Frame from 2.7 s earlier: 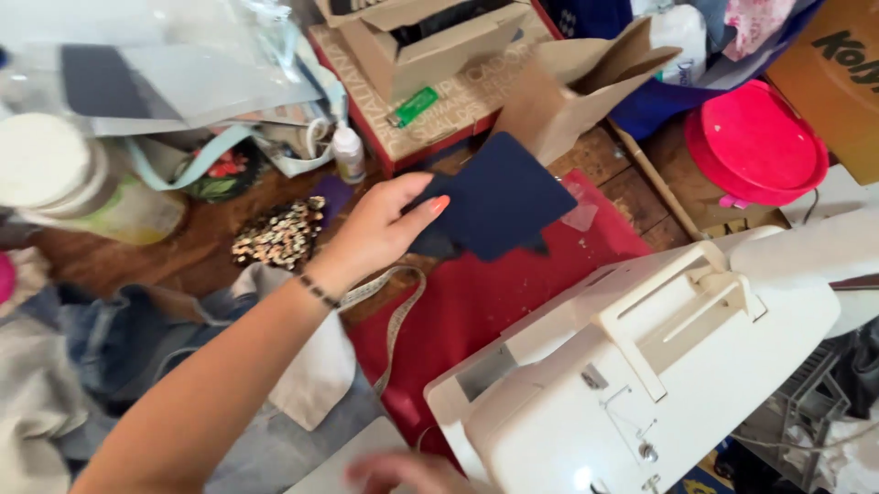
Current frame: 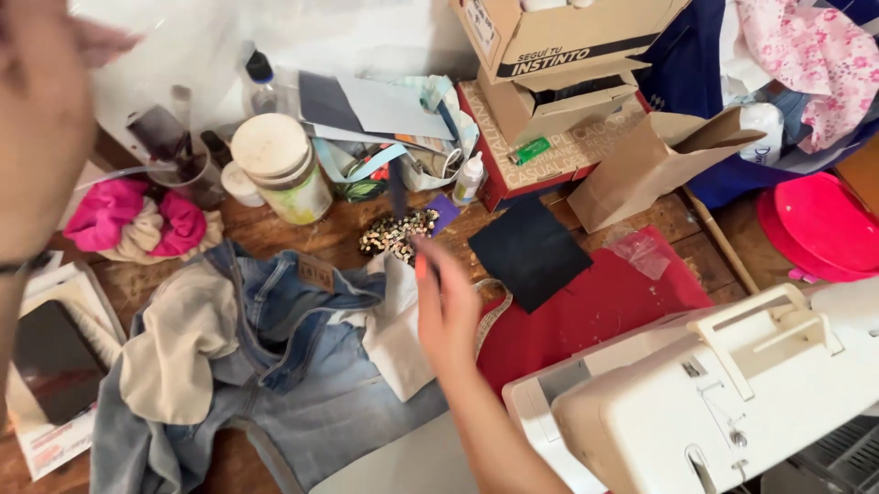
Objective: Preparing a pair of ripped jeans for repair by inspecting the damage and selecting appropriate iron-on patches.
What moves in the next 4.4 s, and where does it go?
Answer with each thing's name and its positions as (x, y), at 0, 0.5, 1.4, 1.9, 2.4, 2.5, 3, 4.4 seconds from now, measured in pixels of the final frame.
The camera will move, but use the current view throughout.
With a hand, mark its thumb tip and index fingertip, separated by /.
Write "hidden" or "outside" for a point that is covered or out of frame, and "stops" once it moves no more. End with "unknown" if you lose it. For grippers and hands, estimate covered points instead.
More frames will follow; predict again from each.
navy iron-on patch: (400, 195) (410, 125) stops
clear plastic bag: (144, 69) (135, 135) (106, 341) outside outside outside outside outside
right hand: (423, 266)/(413, 246) (447, 130)/(424, 119) (101, 107)/(97, 97) outside outside outside outside outside

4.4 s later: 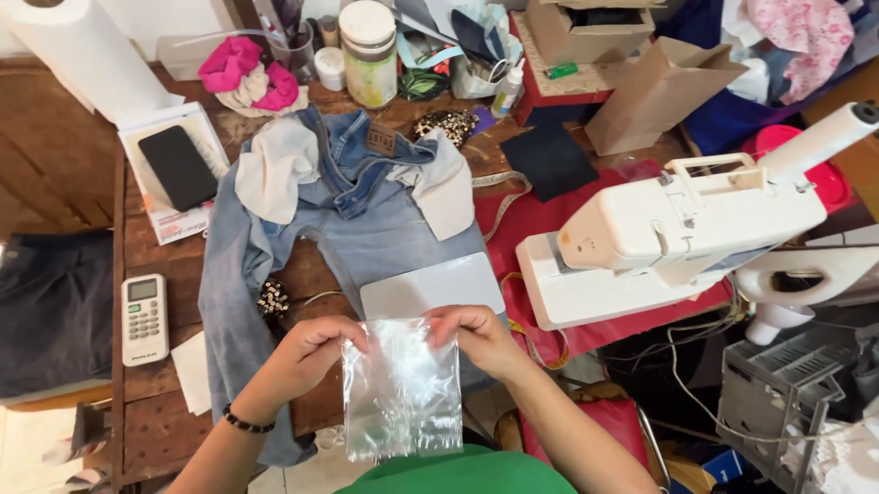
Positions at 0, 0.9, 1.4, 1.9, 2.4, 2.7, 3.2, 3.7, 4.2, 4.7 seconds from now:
clear plastic bag: (401, 387) (367, 362) (381, 297) (380, 163) (399, 101) (399, 41) outside outside (451, 9) outside
pack of light blue and grey patches: (429, 19) (429, 19) (429, 19) (429, 19) outside outside outside outside outside outside
leaf-print pouch with light blue straps: (423, 77) (423, 77) (423, 77) (423, 77) (423, 77) (423, 77) (423, 77) (436, 60) (423, 61) (421, 53)
left hand: (343, 339)/(368, 349) (340, 366)/(353, 324) (339, 304)/(349, 310) (330, 185)/(389, 154) (333, 124)/(371, 110) (370, 51)/(381, 48) outside (413, 62)/(420, 45) outside (417, 73)/(418, 80)
right hand: (438, 325)/(434, 338) (396, 345)/(392, 326) (408, 297)/(384, 257) (384, 177)/(379, 178) (430, 43)/(426, 24) (455, 19)/outside (417, 4)/outside outside (425, 23)/(421, 24) (410, 22)/(419, 23)

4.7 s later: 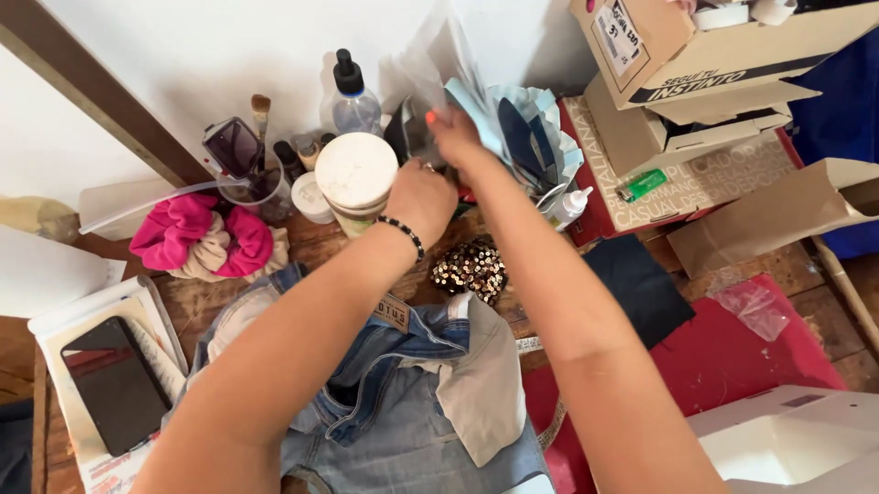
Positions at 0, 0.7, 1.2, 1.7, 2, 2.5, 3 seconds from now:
leaf-print pouch with light blue straps: (439, 172) (447, 173) (435, 180) (451, 191) (457, 183) (444, 187) (444, 187)
small purple square: (524, 239) (524, 239) (524, 239) (524, 239) (524, 239) (523, 234) (525, 257)
gold sequin fabric piece: (470, 269) (470, 269) (470, 269) (470, 269) (470, 269) (470, 269) (473, 237)
left hand: (435, 200)/(437, 206) (428, 160)/(413, 166) (430, 154)/(427, 145) (444, 145)/(448, 138) (442, 154)/(427, 139) (458, 229)/(456, 232) (471, 265)/(495, 235)
right hand: (421, 116)/(433, 110) (446, 147)/(447, 150) (439, 157)/(455, 157) (487, 170)/(473, 159) (481, 121)/(478, 125) (533, 247)/(520, 237) (527, 281)/(532, 262)

